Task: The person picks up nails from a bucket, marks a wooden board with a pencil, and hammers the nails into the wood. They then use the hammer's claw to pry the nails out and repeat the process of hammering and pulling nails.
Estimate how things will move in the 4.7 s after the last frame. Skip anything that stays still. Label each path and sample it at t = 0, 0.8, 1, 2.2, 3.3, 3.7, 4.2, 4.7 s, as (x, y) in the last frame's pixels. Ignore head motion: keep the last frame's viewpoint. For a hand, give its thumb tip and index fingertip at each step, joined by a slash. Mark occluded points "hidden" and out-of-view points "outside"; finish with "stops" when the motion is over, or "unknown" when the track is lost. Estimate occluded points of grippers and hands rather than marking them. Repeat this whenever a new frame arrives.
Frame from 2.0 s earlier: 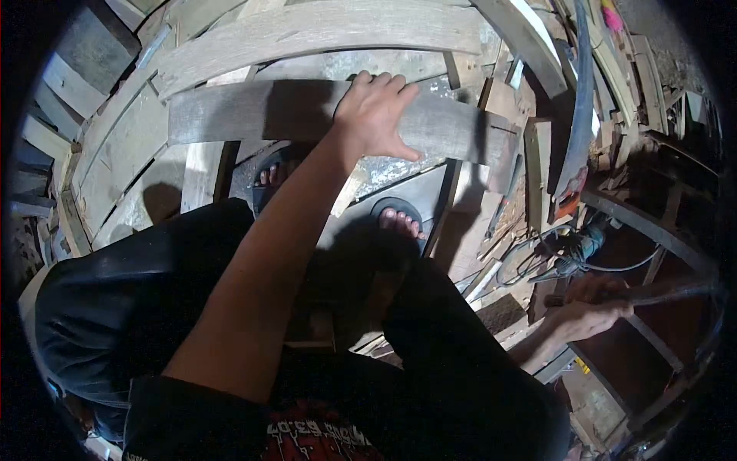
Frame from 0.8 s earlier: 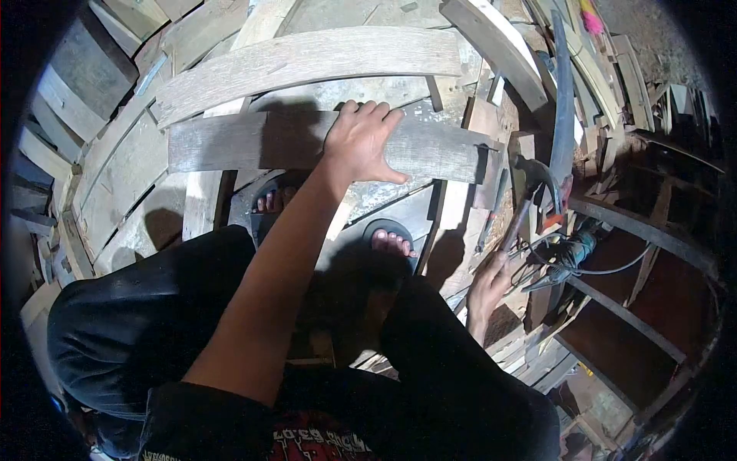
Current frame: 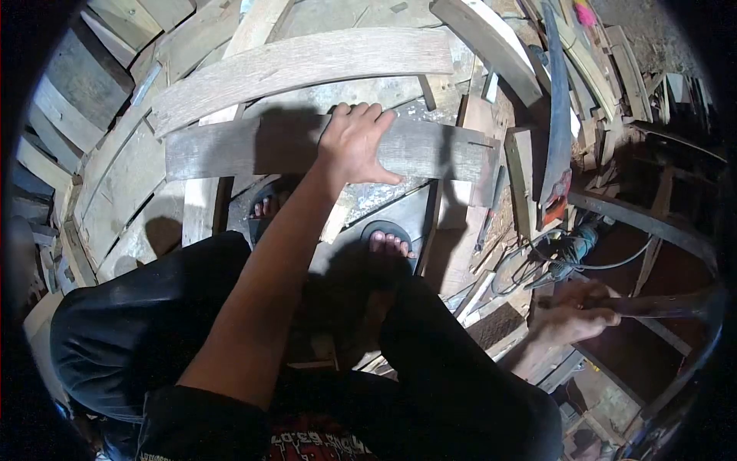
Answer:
claw hammer: (651, 307) (521, 187) (530, 193) (555, 206) (528, 195) (533, 182) (523, 203) (529, 211)
right hand: (618, 318)/(585, 294) (512, 232)/(498, 247) (514, 239)/(499, 256) (573, 244)/(578, 245) (563, 227)/(570, 230) (574, 201)/(579, 213) (560, 242)/(560, 242) (556, 244)/(559, 249)

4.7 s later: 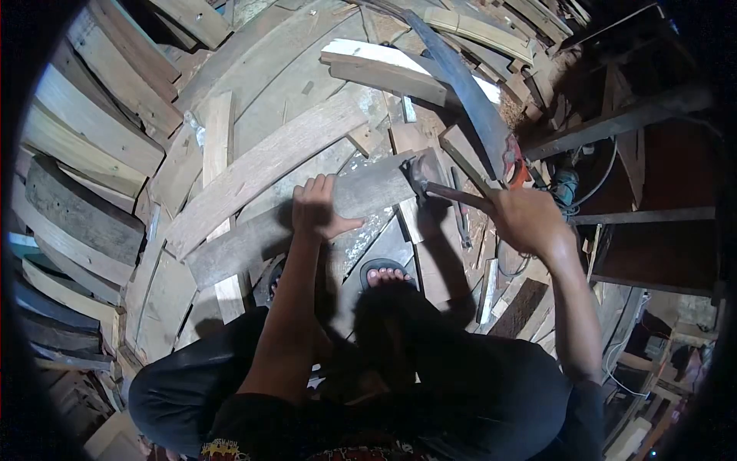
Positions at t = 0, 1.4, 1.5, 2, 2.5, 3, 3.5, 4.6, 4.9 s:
claw hammer: (456, 196) (440, 154) (440, 156) (450, 189) (450, 212) (450, 217) (448, 232) (448, 243) (448, 226)
wooden board, grey on one side and reddish on the other: (302, 219) (297, 217) (298, 217) (304, 213) (305, 205) (306, 207) (303, 199) (298, 219) (296, 213)
left hand: (358, 220)/(334, 187) (356, 220)/(333, 184) (356, 219)/(334, 184) (357, 218)/(334, 185) (358, 213)/(334, 174) (348, 180)/(334, 181) (360, 165)/(328, 172) (348, 177)/(330, 183) (334, 187)/(325, 180)
right hand: (494, 208)/(504, 210) (463, 127)/(493, 122) (465, 130)/(495, 126) (498, 197)/(503, 197) (493, 244)/(495, 241) (490, 264)/(483, 236) (469, 280)/(469, 246) (461, 297)/(472, 253) (472, 267)/(468, 234)

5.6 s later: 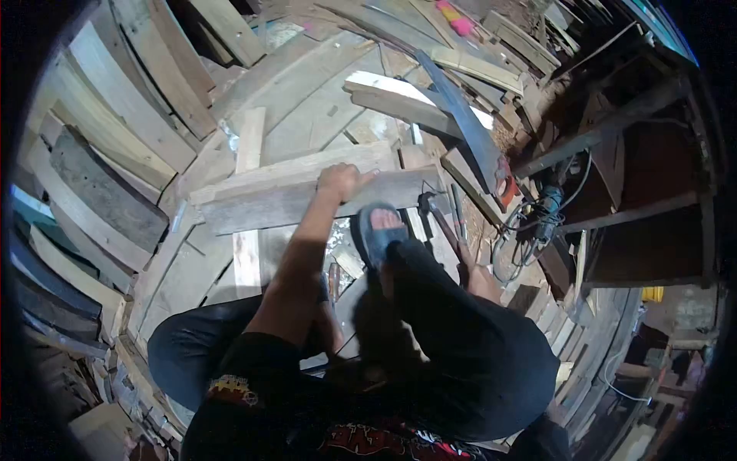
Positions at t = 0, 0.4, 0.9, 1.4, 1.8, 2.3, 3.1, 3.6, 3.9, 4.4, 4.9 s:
claw hammer: (446, 228) (449, 211) (445, 202) (438, 190) (450, 200) (467, 209) (461, 214) (401, 227) (433, 209) (453, 219) (450, 203)
wooden board, grey on one side and reddish on the other: (322, 201) (319, 221) (322, 228) (320, 230) (328, 229) (335, 234) stops
left hand: (372, 179)/(354, 179) (369, 183)/(346, 199) (383, 180)/(374, 185) (383, 178)/(366, 191) (381, 191)/(358, 200) (382, 196)/(362, 204) (372, 193)/(362, 202) (353, 210)/(346, 213) (355, 202)/(347, 204) (355, 198)/(347, 201) (353, 207)/(348, 205)
right hand: (468, 278)/(466, 248) (483, 241)/(472, 217) (476, 221)/(470, 207) (470, 191)/(478, 187) (485, 212)/(485, 206) (493, 202)/(500, 199) (460, 251)/(457, 254) (422, 252)/(430, 258) (454, 235)/(464, 243) (467, 240)/(475, 251) (467, 229)/(469, 240)

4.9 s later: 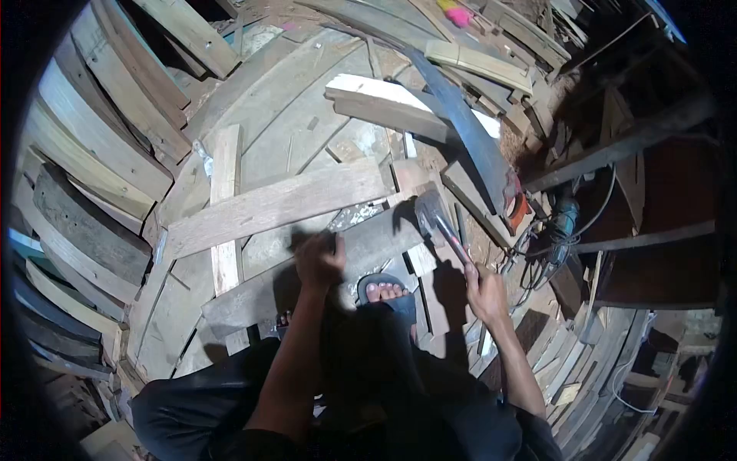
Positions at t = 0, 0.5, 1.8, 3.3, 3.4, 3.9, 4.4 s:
claw hammer: (449, 236) (452, 234) (508, 216) (516, 212) (510, 217) (465, 234) (475, 229)
right hand: (468, 269)/(471, 279) (465, 261)/(465, 272) (506, 258)/(495, 286) (512, 249)/(500, 275) (500, 255)/(489, 283) (476, 260)/(477, 287) (482, 256)/(480, 285)

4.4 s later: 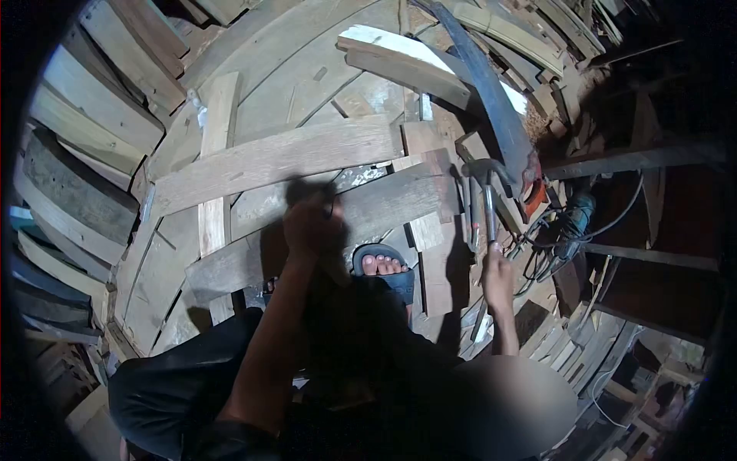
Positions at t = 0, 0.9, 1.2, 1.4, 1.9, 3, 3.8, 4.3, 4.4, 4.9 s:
claw hammer: (489, 210) (500, 213) (496, 230) (498, 248) (475, 248) (482, 216) (468, 208) (478, 209) (472, 206) (458, 200)
wooden board, grey on one side and reddish on the other: (316, 232) (322, 228) (329, 228) (322, 229) (320, 208) (315, 217) (318, 222) (313, 217) (313, 219) (304, 218)
left hand: (339, 204)/(325, 205) (368, 235)/(360, 190) (372, 232)/(378, 185) (377, 231)/(394, 197) (374, 217)/(358, 181) (343, 244)/(349, 185) (350, 250)/(357, 192) (348, 244)/(353, 188) (352, 248)/(357, 193) (403, 231)/(379, 178)
right hand: (494, 241)/(487, 271) (501, 250)/(490, 268) (500, 271)/(499, 282) (515, 284)/(516, 291) (508, 279)/(510, 277) (507, 233)/(505, 236) (496, 221)/(496, 221) (502, 225)/(507, 223) (499, 218)/(509, 212) (490, 200)/(502, 206)

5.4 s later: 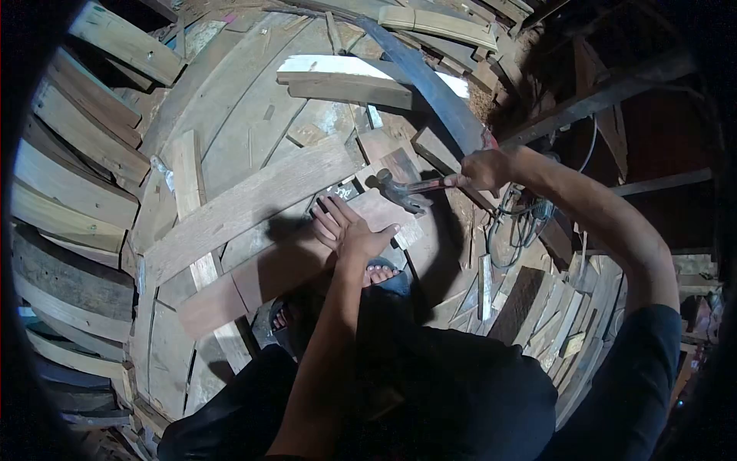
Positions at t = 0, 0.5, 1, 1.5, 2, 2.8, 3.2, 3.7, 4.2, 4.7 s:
claw hammer: (426, 186) (423, 188) (425, 189) (423, 188) (451, 193) (413, 184) (417, 175) (439, 171) (451, 178) (457, 181)
wooden board, grey on one side and reddish on the other: (297, 260) (294, 269) (296, 264) (296, 263) (299, 262) (286, 263) (285, 261) (303, 263) (307, 252) (318, 249)
left hand: (398, 232)/(329, 202) (397, 231)/(338, 205) (395, 228)/(336, 205) (395, 226)/(338, 202) (369, 236)/(331, 214) (352, 240)/(312, 224) (349, 236)/(305, 209) (365, 242)/(333, 226) (363, 234)/(324, 217) (361, 230)/(343, 219)
right hand: (444, 185)/(484, 190) (446, 184)/(482, 185) (460, 191)/(461, 180) (451, 202)/(461, 187) (518, 192)/(514, 187) (496, 155)/(494, 190) (485, 133)/(484, 174) (489, 114)/(502, 153) (558, 167)/(542, 188) (548, 164)/(534, 173)

